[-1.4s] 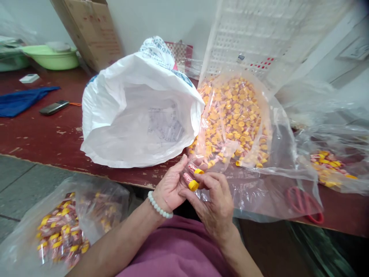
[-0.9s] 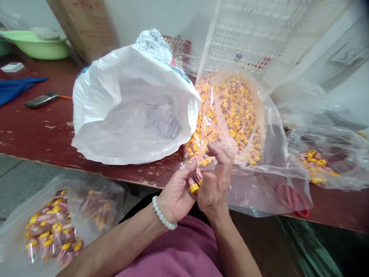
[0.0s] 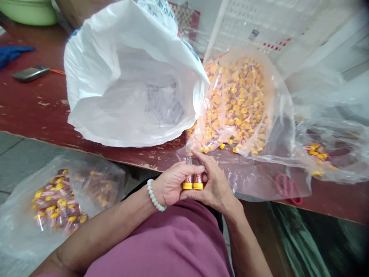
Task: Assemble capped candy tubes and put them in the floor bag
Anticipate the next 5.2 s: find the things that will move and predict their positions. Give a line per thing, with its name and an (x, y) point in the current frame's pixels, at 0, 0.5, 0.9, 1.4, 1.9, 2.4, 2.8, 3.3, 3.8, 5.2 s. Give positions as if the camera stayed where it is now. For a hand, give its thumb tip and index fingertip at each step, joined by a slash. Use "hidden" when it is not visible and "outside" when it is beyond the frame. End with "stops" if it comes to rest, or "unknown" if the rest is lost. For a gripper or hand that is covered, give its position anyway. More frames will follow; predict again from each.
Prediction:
yellow-capped candy tube: (198, 179) (200, 184) (192, 183) (194, 189) (197, 178) (204, 174) (191, 167) (194, 177) (197, 187) (167, 191)
yellow-capped candy tube: (187, 179) (191, 184) (181, 183) (183, 188) (178, 189) (176, 196) (177, 189) (179, 195) (190, 194) (153, 180)
left hand: (207, 169)/(208, 167) (208, 172)/(210, 170) (200, 171)/(201, 171) (200, 177)/(202, 177) (194, 167)/(195, 168) (200, 176)/(202, 185) (192, 165)/(197, 173) (198, 174)/(201, 175) (196, 179)/(201, 180) (163, 185)/(167, 184)
right hand: (181, 194)/(192, 153) (184, 189)/(192, 161) (177, 203)/(191, 154) (184, 204)/(191, 164) (191, 189)/(199, 169) (206, 176)/(210, 167) (174, 207)/(195, 161) (173, 204)/(181, 165) (184, 216)/(180, 171) (174, 180)/(175, 178)

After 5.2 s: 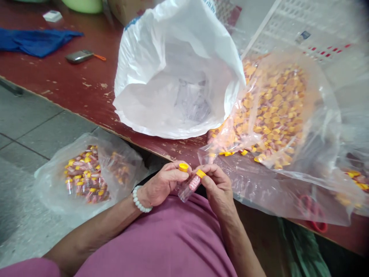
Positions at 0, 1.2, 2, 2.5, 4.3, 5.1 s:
yellow-capped candy tube: (193, 185) (182, 173) (182, 176) (182, 174) hidden hidden
yellow-capped candy tube: (182, 171) (174, 171) (174, 175) (172, 175) hidden hidden
left hand: (191, 177)/(194, 178) (187, 170)/(183, 176) (185, 172)/(185, 176) (184, 169)/(187, 173) (71, 156)/(53, 151) (188, 123)/(192, 121)
right hand: (201, 176)/(201, 174) (174, 188)/(185, 187) (176, 188)/(185, 185) (173, 191)/(191, 174) unknown

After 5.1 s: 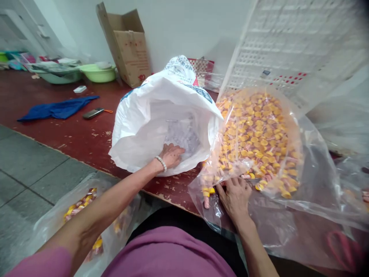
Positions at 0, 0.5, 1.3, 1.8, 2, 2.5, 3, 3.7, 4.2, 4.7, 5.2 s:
yellow-capped candy tube: hidden (234, 182) (205, 217) (181, 205) (166, 147) (185, 144) (178, 195) (179, 201) (86, 214) hidden hidden
yellow-capped candy tube: hidden hidden (241, 202) (238, 196) (235, 194) (247, 198) (196, 196) (189, 202) (94, 212) hidden hidden
yellow-capped candy tube: hidden hidden hidden hidden hidden hidden hidden hidden (205, 199) (208, 195) (215, 195)
left hand: (179, 157)/(184, 154) (177, 176)/(175, 175) (206, 225)/(204, 228) (185, 192)/(183, 209) (175, 150)/(176, 149) (181, 143)/(187, 144) (187, 204)/(192, 198) (193, 212)/(191, 214) (103, 208)/(102, 211) unknown
right hand: (219, 180)/(222, 182) (231, 183)/(232, 178) (209, 229)/(206, 203) (235, 200)/(242, 187) (234, 199)/(232, 193) (246, 201)/(248, 195) (205, 200)/(202, 184) (184, 214)/(190, 198) (212, 204)/(214, 196) (207, 198)/(209, 191) (215, 197)/(215, 197)

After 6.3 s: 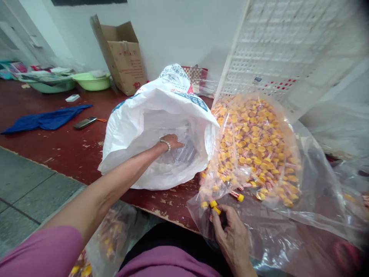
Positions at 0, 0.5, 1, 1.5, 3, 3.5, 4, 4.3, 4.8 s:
yellow-capped candy tube: (214, 212) (235, 214) (193, 201) (193, 200) (193, 221) (88, 232) hidden hidden hidden
yellow-capped candy tube: (237, 195) (237, 195) (237, 195) (234, 193) hidden (111, 218) hidden hidden hidden
left hand: (183, 145)/(176, 143) (179, 156)/(178, 153) (188, 211)/(189, 206) (195, 209)/(195, 208) (205, 231)/(207, 228) (106, 233)/(105, 228) (67, 225)/(62, 222) (104, 191)/(108, 184) (165, 155)/(173, 156)
right hand: (214, 211)/(216, 210) (238, 214)/(240, 210) (196, 210)/(199, 199) (226, 206)/(232, 193) (207, 243)/(193, 224) unknown

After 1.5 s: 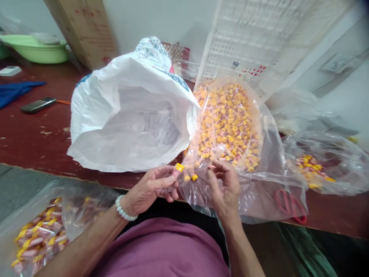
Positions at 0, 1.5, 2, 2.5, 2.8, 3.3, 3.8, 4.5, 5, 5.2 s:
yellow-capped candy tube: (176, 172) (177, 190) (66, 218) hidden hidden hidden hidden hidden hidden hidden
yellow-capped candy tube: (212, 167) hidden (93, 204) hidden hidden hidden hidden hidden hidden hidden
yellow-capped candy tube: hidden hidden hidden hidden hidden hidden hidden (211, 170) (177, 178) (174, 181)
left hand: (178, 179)/(178, 179) (187, 196)/(189, 194) (89, 216)/(87, 212) (37, 220)/(30, 219) (79, 175)/(84, 168) (148, 139)/(156, 140) (147, 135)/(147, 130) (153, 140)/(156, 139) (170, 189)/(175, 183) (172, 192)/(175, 184)
right hand: (205, 174)/(210, 163) (189, 204)/(177, 191) unknown

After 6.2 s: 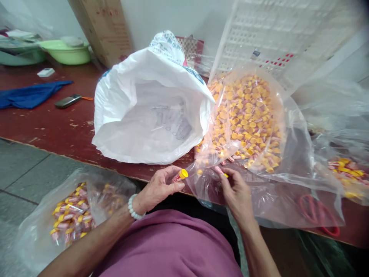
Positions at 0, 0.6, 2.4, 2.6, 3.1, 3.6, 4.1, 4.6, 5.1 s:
yellow-capped candy tube: (222, 172) (185, 184) hidden hidden hidden hidden hidden hidden hidden
yellow-capped candy tube: hidden hidden hidden hidden hidden (216, 179) (225, 176) (195, 172) (188, 188)
left hand: (186, 184)/(186, 177) (194, 193)/(192, 192) (70, 191)/(64, 187) (104, 161)/(110, 154) (157, 153)/(160, 152) (167, 129)/(176, 131) (169, 132)/(173, 129) (184, 187)/(187, 177) (192, 201)/(196, 191)
right hand: (220, 173)/(218, 169) (208, 186)/(196, 178) (193, 175)/(196, 171) (195, 170)/(193, 165) (210, 171)/(213, 167) (209, 176)/(218, 171) (226, 180)/(228, 176) (197, 173)/(200, 166) (216, 165)/(213, 158)

